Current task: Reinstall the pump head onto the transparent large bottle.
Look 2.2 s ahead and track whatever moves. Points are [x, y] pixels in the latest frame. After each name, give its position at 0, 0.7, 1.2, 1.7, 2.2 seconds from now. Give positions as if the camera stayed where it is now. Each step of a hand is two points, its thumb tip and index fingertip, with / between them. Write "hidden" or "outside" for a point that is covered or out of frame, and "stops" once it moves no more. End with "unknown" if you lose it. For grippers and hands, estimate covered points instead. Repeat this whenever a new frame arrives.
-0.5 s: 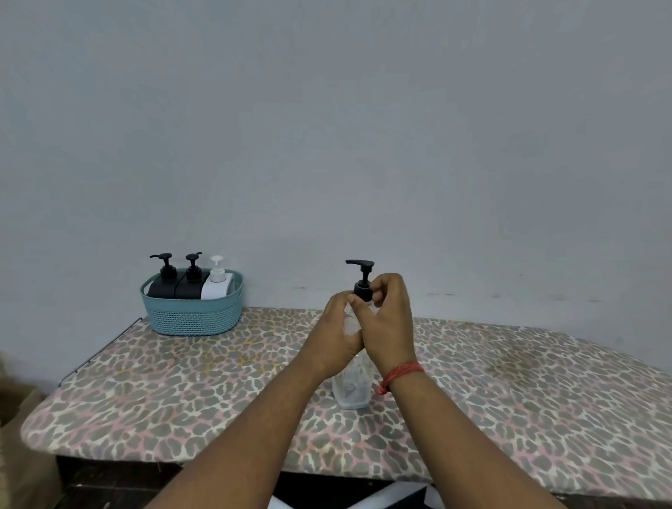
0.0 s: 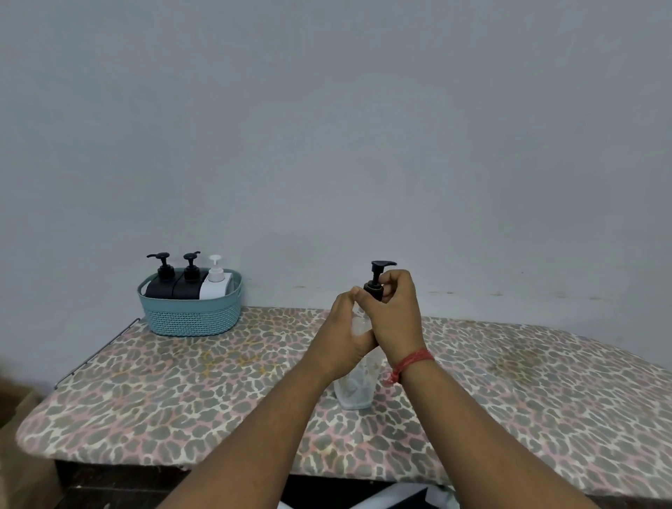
large clear plastic bottle: [360, 355] [358, 355] [356, 357] [354, 340] [286, 299]
black pump head: [377, 279] [369, 281] [365, 281] [368, 274] [288, 243]
left hand: [387, 323]/[367, 290] [385, 323]/[364, 287] [380, 328]/[367, 294] [352, 368]/[344, 324] [285, 327]/[284, 307]
right hand: [355, 287]/[376, 279] [365, 292]/[357, 282] [354, 291]/[360, 282] [360, 389]/[356, 357] [290, 337]/[293, 324]

